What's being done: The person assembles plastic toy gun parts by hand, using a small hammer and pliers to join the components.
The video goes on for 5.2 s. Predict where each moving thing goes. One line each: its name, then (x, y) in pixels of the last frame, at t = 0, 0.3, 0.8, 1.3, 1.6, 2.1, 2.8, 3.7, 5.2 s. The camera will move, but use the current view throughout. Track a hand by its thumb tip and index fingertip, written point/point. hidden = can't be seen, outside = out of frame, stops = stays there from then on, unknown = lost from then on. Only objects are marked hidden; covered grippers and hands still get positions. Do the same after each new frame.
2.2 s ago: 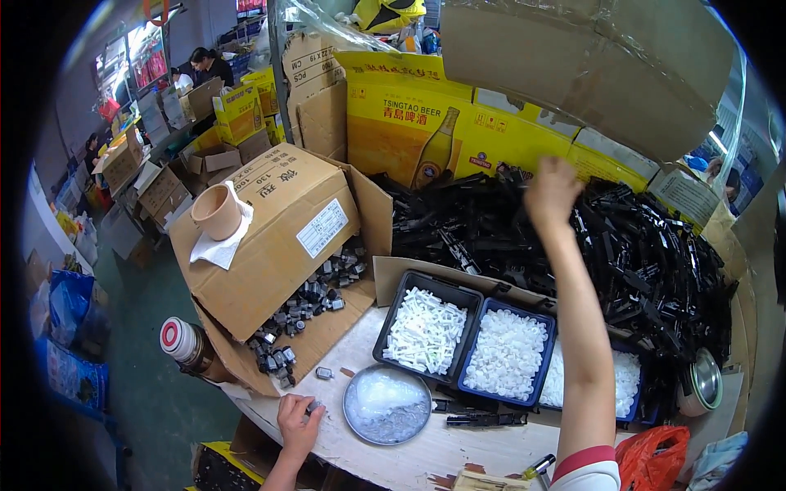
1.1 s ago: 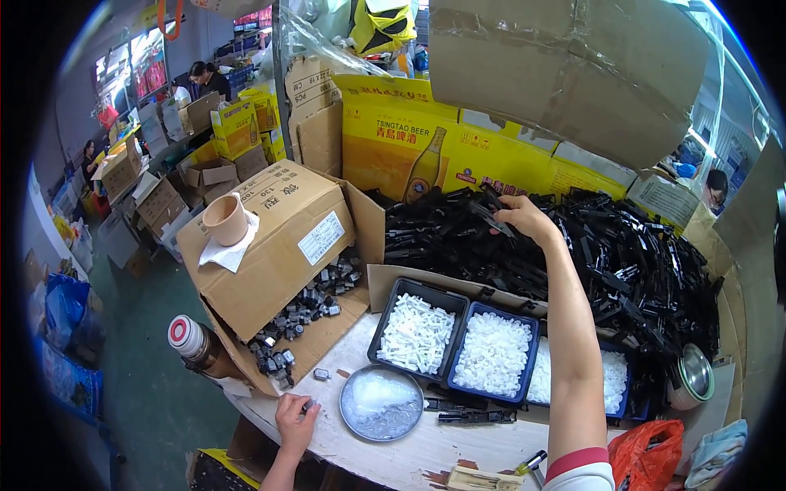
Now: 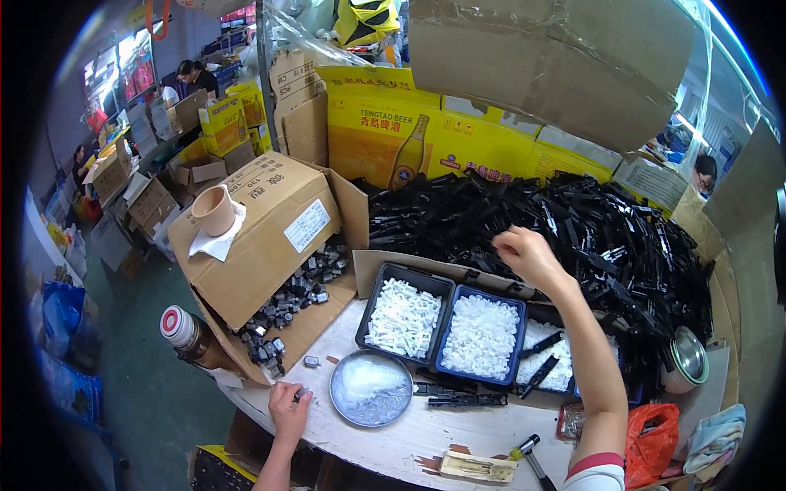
small grey metal block: (300, 393) (300, 392) (299, 395) (299, 391) (298, 392) (283, 381) (440, 445) (432, 448) (453, 459)
black toy gun housing half: hidden hidden hidden hidden hidden hidden (517, 449) (462, 462) (485, 468)
flat black toy gun slide: hidden hidden hidden (471, 168) (477, 227) (520, 340) (520, 353) stops
left hand: (308, 397)/(301, 390) (307, 397)/(301, 390) (306, 398)/(300, 390) (307, 395)/(301, 388) (306, 394)/(299, 387) (279, 376)/(279, 371) (439, 452)/(439, 438) (433, 455)/(434, 441) (466, 380)/(460, 370)
right hand: (500, 253)/(497, 248) (412, 249)/(410, 221) (462, 201)/(450, 180) (489, 197)/(480, 177) (518, 231)/(506, 206) (549, 338)/(545, 314) (522, 447)/(522, 444) (470, 469)/(463, 457) (567, 416)/(570, 408)

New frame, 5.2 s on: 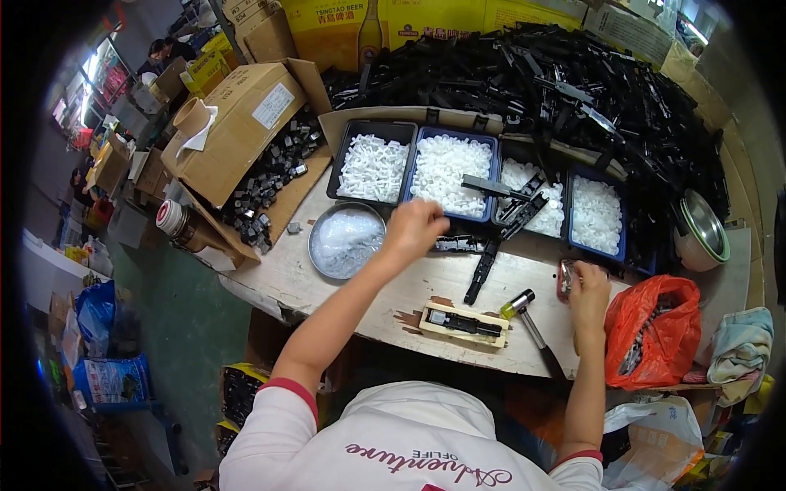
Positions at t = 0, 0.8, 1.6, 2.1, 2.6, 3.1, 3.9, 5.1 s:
small white plastic piece: hidden (445, 181) (477, 298) (458, 305) (460, 309) (448, 317) hidden hidden
left hand: (444, 228)/(437, 217) (445, 183)/(446, 178) (466, 293)/(473, 287) (453, 301)/(462, 294) (454, 313)/(461, 300) (442, 317)/(449, 304) (537, 240)/(532, 240) (529, 216)/(535, 211)
right hand: (569, 279)/(572, 269) (586, 274)/(585, 269) (491, 297)/(487, 288) (468, 313)/(462, 297) (465, 311)/(469, 306) (461, 322)/(462, 319) (567, 285)/(570, 280) (567, 281)/(567, 277)

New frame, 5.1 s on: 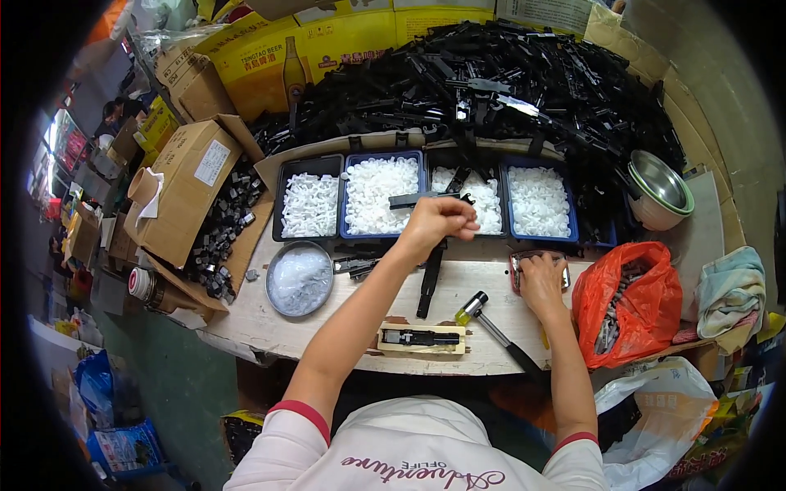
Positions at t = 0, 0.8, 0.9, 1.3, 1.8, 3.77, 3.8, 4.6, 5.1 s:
small white plastic catch: (474, 225) (439, 331) (438, 332) (434, 334) (429, 327) hidden hidden hidden hidden
small white plastic lever: hidden hidden hidden hidden hidden hidden hidden (485, 267) (442, 323)
left hand: (465, 220)/(472, 213) (433, 334)/(443, 324) (432, 335)/(443, 324) (428, 336)/(439, 325) (417, 330)/(425, 322) (515, 238)/(515, 233) (518, 228)/(520, 223) (485, 263)/(486, 265) (441, 328)/(447, 317)
right hand: (525, 273)/(525, 269) (447, 315)/(443, 313) (443, 318)/(438, 315) (441, 320)/(438, 317) (437, 331)/(436, 322) (525, 278)/(528, 273) (525, 276)/(528, 271) (535, 275)/(529, 272) (483, 310)/(473, 305)

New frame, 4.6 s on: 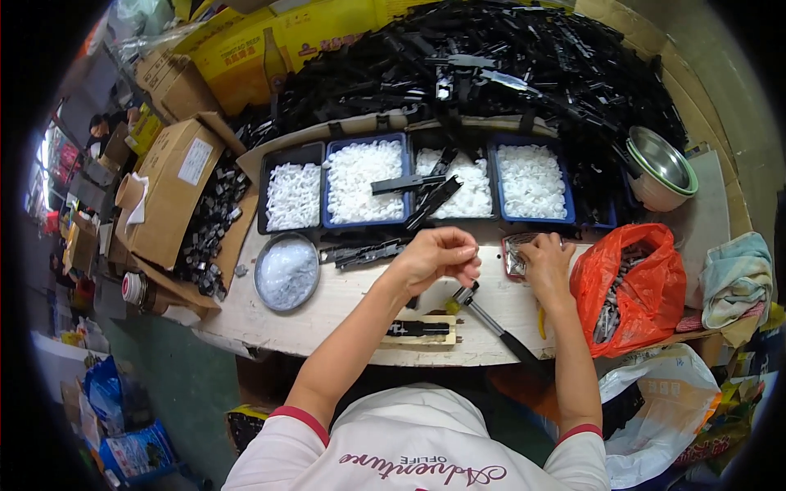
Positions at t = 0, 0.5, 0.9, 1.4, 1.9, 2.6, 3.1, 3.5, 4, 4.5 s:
small white plastic lever: (474, 253) (430, 314) (424, 321) (416, 313) (402, 323) hidden hidden hidden hidden hidden
small white plastic rod: hidden hidden hidden hidden hidden hidden hidden hidden (293, 174) (287, 217)
left hand: (474, 249)/(476, 251) (428, 318)/(435, 307) (420, 320)/(429, 315) (410, 315)/(423, 315) (402, 326)/(400, 316) (409, 334)/(407, 328) (418, 333)/(418, 325) (320, 215)/(313, 207) (294, 176)/(295, 176) (290, 222)/(291, 222)
right hand: (531, 258)/(524, 256) (473, 298)/(461, 293) (445, 318)/(436, 309) (437, 327)/(425, 310) (433, 327)/(433, 323) (426, 331)/(430, 328) (636, 283)/(642, 270) (624, 283)/(630, 269) (627, 282)/(630, 272) (645, 270)/(653, 261)

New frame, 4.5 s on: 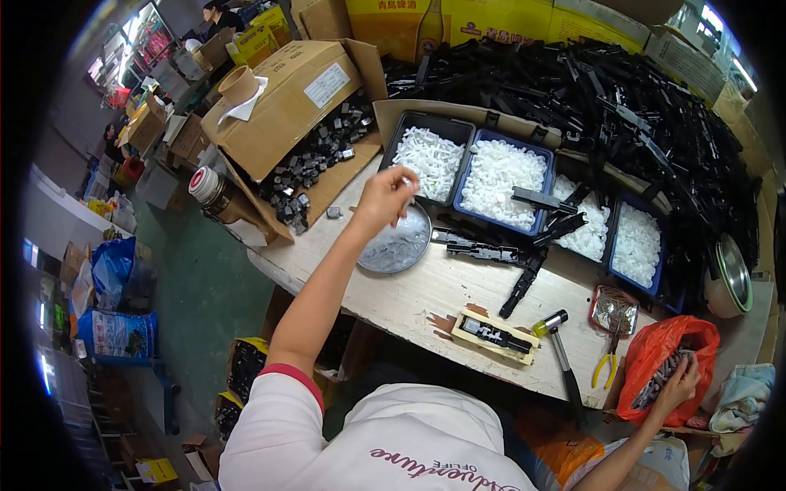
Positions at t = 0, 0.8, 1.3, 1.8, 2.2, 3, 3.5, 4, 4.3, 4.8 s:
small white plastic rod: (411, 182) (417, 230) (460, 282) (477, 307) (488, 321) (499, 337) stops
slim grey bar: hidden (650, 333) (507, 308) (496, 315) (522, 338) (514, 343) stops
left hand: (413, 188)/(413, 189) (417, 231)/(417, 226) (453, 280)/(458, 274) (475, 301)/(479, 299) (486, 326)/(491, 311) (489, 342)/(497, 327) (483, 343)/(494, 340) stops
right hand: (684, 360)/(692, 355) (649, 341)/(654, 329) (514, 321)/(519, 310) (506, 326)/(509, 315) (536, 347)/(537, 345) (523, 351)/(527, 348) (522, 347)/(533, 350) (521, 351)/(537, 355) (520, 348)/(537, 351) (525, 298)/(542, 302)

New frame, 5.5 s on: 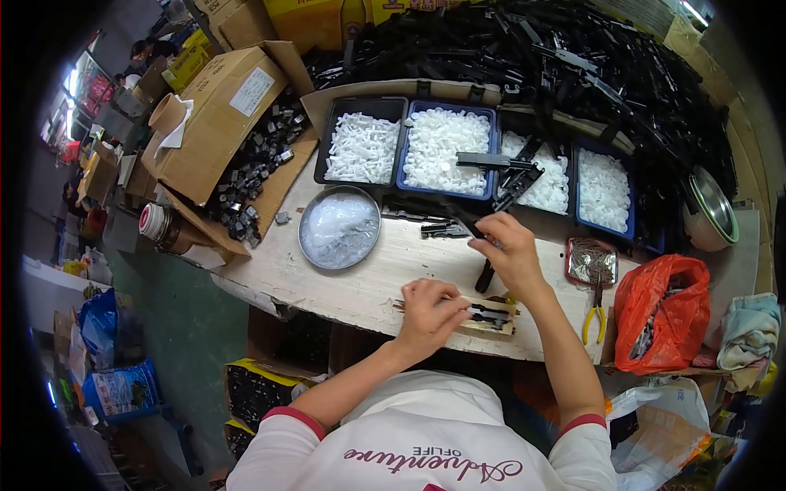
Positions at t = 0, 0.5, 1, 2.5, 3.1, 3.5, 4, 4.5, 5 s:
small hammer with yellow tip: (546, 321) (546, 321) (543, 318) (521, 335) (522, 335) (524, 335) (524, 335) (519, 336) (535, 344)
black toy gun cover half: (467, 222) (488, 290) (478, 313) (470, 310) stops
left hand: (462, 312)/(463, 304) (470, 310)/(478, 283) (430, 324)/(464, 302) (444, 320)/(471, 307) (438, 319)/(472, 308) (445, 322)/(471, 311) (441, 320)/(472, 310) (440, 318)/(473, 309) (446, 322)/(469, 307)
right hand: (474, 245)/(476, 232) (484, 315)/(479, 304) (548, 306)/(548, 299) (513, 333)/(516, 319) (514, 333)/(517, 319) (517, 332)/(519, 318) (515, 333)/(518, 319) (513, 333)/(519, 324) (515, 333)/(526, 332)

